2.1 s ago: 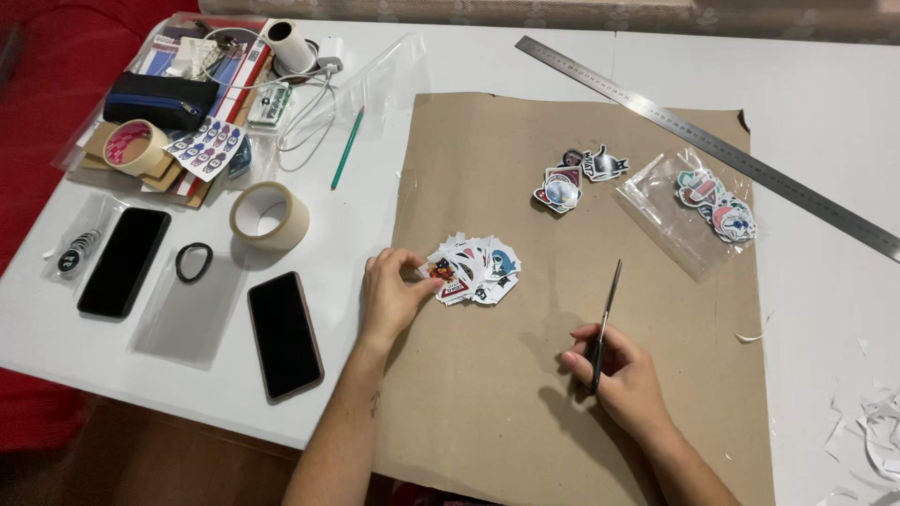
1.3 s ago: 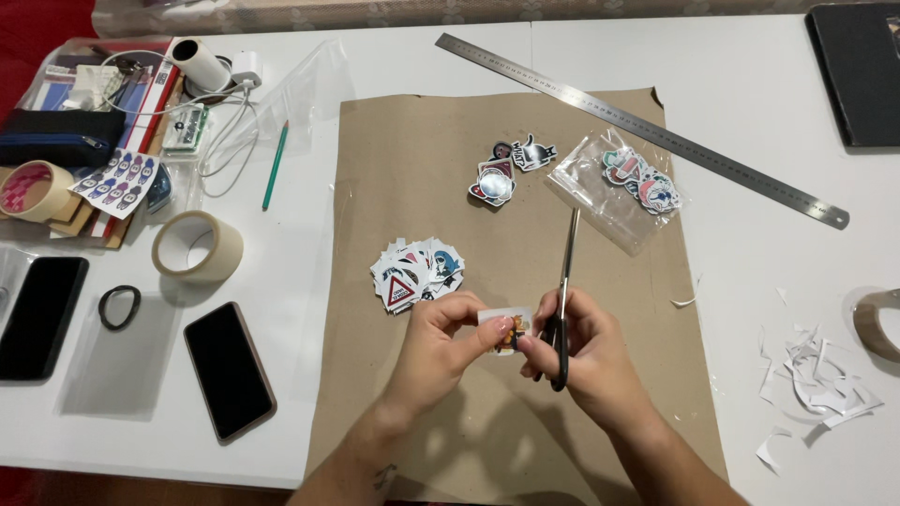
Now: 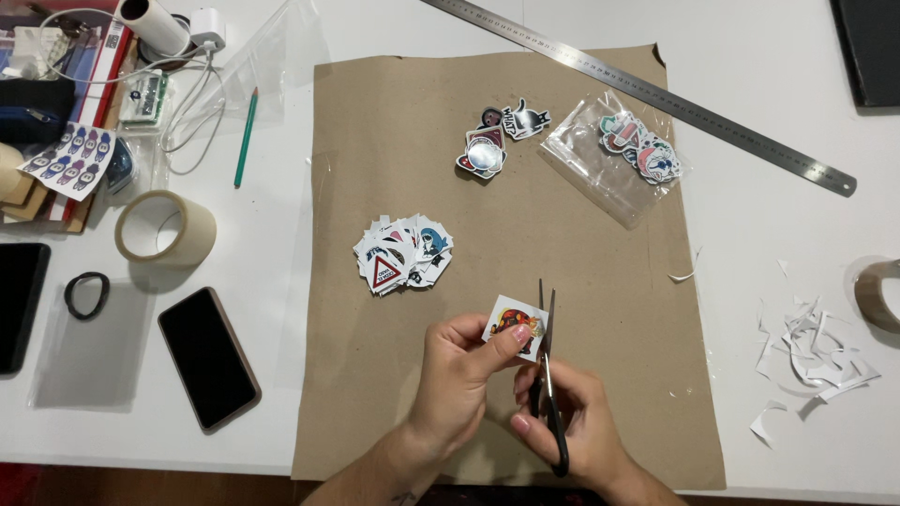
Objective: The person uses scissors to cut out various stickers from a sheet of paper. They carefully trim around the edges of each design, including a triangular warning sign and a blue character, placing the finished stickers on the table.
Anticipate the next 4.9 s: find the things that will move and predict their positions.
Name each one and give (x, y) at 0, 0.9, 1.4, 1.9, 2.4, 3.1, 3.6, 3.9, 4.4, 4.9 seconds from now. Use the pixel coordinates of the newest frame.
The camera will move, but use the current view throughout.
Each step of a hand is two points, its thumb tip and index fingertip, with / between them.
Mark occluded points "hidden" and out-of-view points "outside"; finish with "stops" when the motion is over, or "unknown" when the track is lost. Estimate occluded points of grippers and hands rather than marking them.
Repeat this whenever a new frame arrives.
black-handled scissors: (547, 374) (542, 373) (546, 380) (546, 381) (549, 387) (555, 389) (552, 389) (552, 389) (548, 394) (547, 395)
orange and black cartoon sticker: (516, 327) (511, 329) (512, 333) (516, 340) (514, 341) (519, 337) (520, 342) (519, 342) (515, 346) (515, 352)
left hand: (526, 329)/(528, 337) (523, 331)/(523, 340) (526, 339)/(526, 343) (531, 347)/(523, 362) (529, 352)/(526, 352) (528, 341)/(534, 341) (528, 348)/(532, 350) (528, 347)/(533, 344) (524, 351)/(524, 356) (525, 359)/(525, 361)
right hand: (511, 417)/(522, 398) (505, 416)/(516, 397) (511, 421)/(521, 406) (512, 423)/(522, 405) (519, 433)/(527, 415) (524, 435)/(529, 414) (521, 437)/(522, 409) (521, 436)/(525, 411) (527, 446)/(529, 428) (522, 446)/(526, 426)

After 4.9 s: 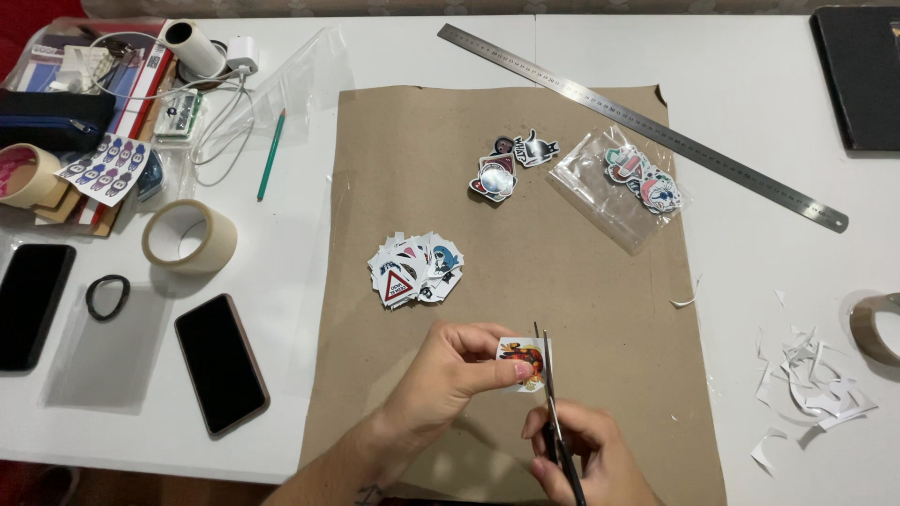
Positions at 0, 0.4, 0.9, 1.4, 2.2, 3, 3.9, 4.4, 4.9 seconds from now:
orange and black cartoon sticker: (523, 364) (523, 369) (525, 377) (522, 383) (524, 386) (519, 370) (521, 372) (524, 381) (524, 386)
left hand: (533, 371)/(533, 373) (533, 373)/(530, 376) (534, 385)/(516, 395) (531, 390)/(504, 403) (532, 394)/(512, 404) (523, 372)/(522, 372) (537, 379)/(541, 365) (538, 388)/(535, 383) (539, 396)/(536, 386)
right hand: (526, 460)/(531, 441) (528, 460)/(537, 446) (529, 462)/(537, 447) (532, 463)/(539, 451) (531, 460)/(534, 447) (544, 470)/(542, 458) (538, 467)/(536, 446) (536, 471)/(534, 451) (541, 473)/(536, 454)

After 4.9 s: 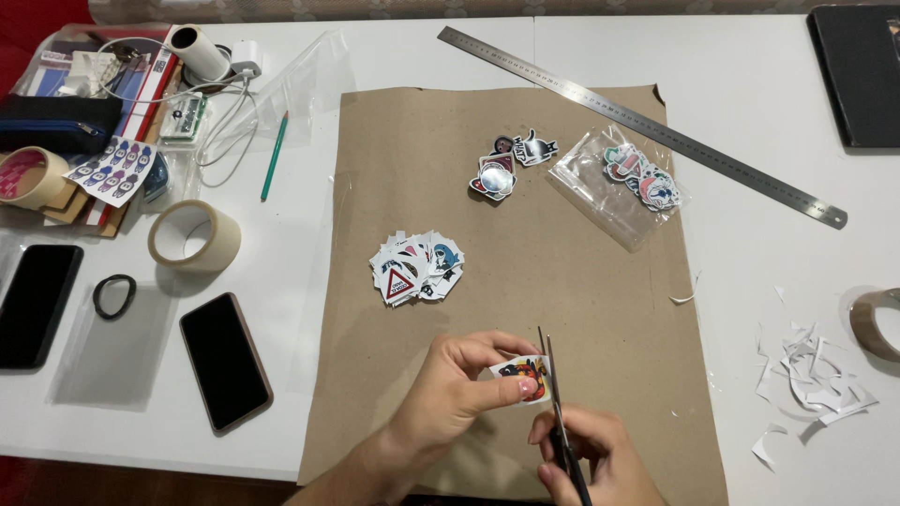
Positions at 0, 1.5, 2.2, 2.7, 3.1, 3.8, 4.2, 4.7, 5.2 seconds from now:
black-handled scissors: (558, 413) (557, 407) (561, 412) (567, 407) (582, 392) (558, 406) (560, 406) (561, 408) (565, 416)
orange and black cartoon sticker: (523, 379) (526, 380) (527, 380) (527, 368) (523, 342) (528, 350) (528, 355) (531, 367) (534, 373)
left hand: (538, 389)/(535, 379) (536, 373)/(543, 370) (537, 373)/(543, 365) (537, 363)/(532, 370) (529, 350)/(533, 335) (533, 354)/(528, 362) (534, 362)/(526, 367) (537, 373)/(532, 371) (542, 381)/(543, 376)
right hand: (541, 468)/(536, 448) (531, 456)/(538, 439) (545, 463)/(542, 446) (543, 453)/(546, 441) (579, 411)/(543, 373) (524, 453)/(538, 438) (524, 456)/(538, 437) (533, 466)/(543, 445) (543, 469)/(550, 455)

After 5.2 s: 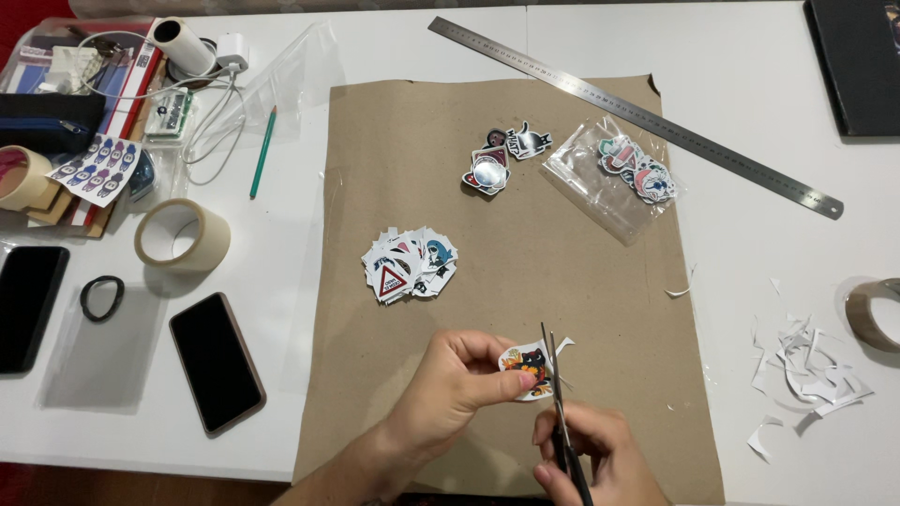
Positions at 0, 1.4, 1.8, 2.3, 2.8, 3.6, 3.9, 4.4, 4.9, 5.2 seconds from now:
orange and black cartoon sticker: (527, 371) (526, 390) (531, 393) (534, 393) (531, 388) (532, 367) (538, 375) (534, 375) (531, 384) (530, 383)
left hand: (536, 380)/(537, 375) (531, 400)/(519, 397) (538, 406)/(525, 400) (540, 405)/(536, 400) (536, 396)/(534, 391) (539, 369)/(542, 370) (544, 377)/(545, 377) (540, 378)/(539, 373) (541, 386)/(534, 386) (542, 386)/(537, 384)
right hand: (537, 467)/(545, 453) (537, 480)/(544, 461) (538, 474)/(540, 453) (546, 473)/(554, 460) (548, 473)/(560, 464) (537, 468)/(549, 457) (538, 468)/(548, 451) (544, 474)/(552, 459) (541, 488)/(553, 470) (539, 481)/(552, 465)

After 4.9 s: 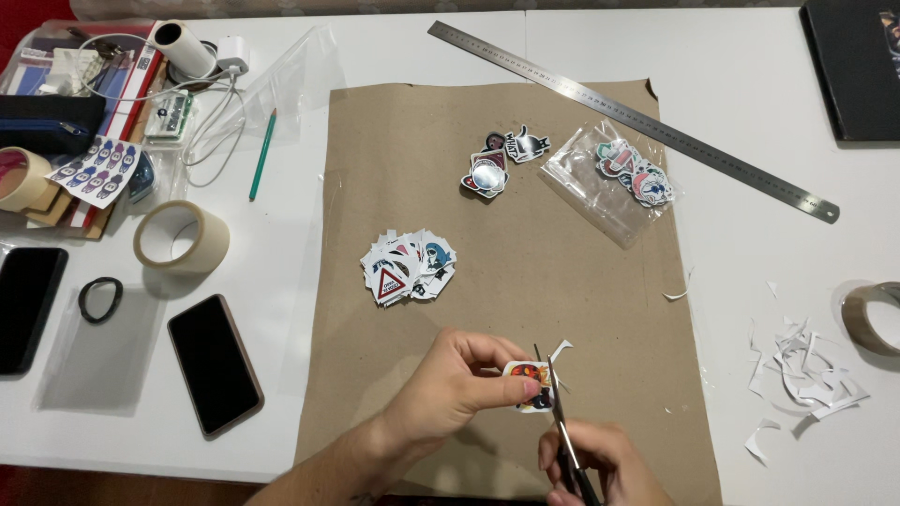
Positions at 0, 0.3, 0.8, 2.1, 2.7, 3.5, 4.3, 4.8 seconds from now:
black-handled scissors: (561, 426) (560, 423) (564, 417) (570, 414) (589, 389) (616, 396) (599, 412) (632, 440)
orange and black cartoon sticker: (529, 387) (528, 385) (533, 384) (542, 377) (525, 278) (490, 175) stops
left hand: (539, 388)/(532, 389) (540, 389)/(535, 386) (542, 389)/(533, 392) (550, 377)/(541, 381) (527, 280)/(518, 293) (548, 408)/(512, 326) (554, 343)/(556, 345) (583, 347)/(579, 341)
right hand: (539, 491)/(551, 472) (537, 484)/(550, 468) (534, 475)/(547, 460) (551, 462)/(557, 453) (569, 419)/(565, 411) (643, 417)/(560, 380) (604, 455)/(556, 398) (588, 495)/(599, 453)

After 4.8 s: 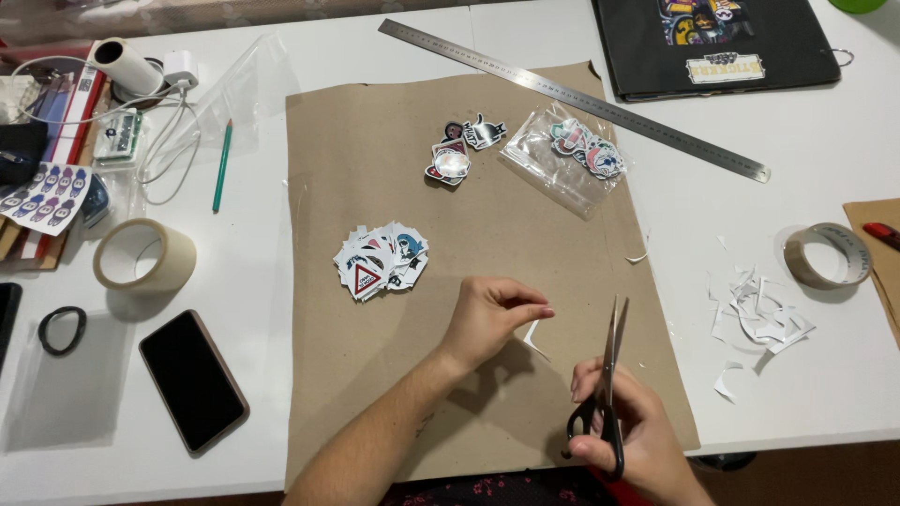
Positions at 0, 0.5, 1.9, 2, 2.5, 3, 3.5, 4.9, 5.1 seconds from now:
black-handled scissors: (606, 388) (541, 372) (455, 325) (443, 318) (437, 311) (475, 321) (489, 307) (534, 293) (542, 295)
red triangular warning sticker: (364, 280) (364, 280) (364, 280) (364, 280) (364, 280) (364, 280) (364, 280) (449, 297) (486, 310)
pile of white paper scraps: (759, 315) (759, 315) (759, 315) (759, 315) (755, 312) (789, 312) stops
left hand: (554, 311)/(549, 307) (545, 329)/(572, 347) (464, 277)/(465, 310) (449, 270)/(452, 302) (438, 264)/(442, 295) (474, 276)/(484, 303) (471, 272)/(488, 282) (452, 296)/(453, 305) (498, 314)/(495, 315)
right hand: (571, 444)/(578, 406) (500, 424)/(537, 400) (563, 372)/(576, 306) (502, 428)/(489, 370) (594, 296)/(629, 251) (688, 278)/(699, 252) (520, 341)/(490, 306) (501, 324)/(517, 306) (505, 322)/(524, 309)

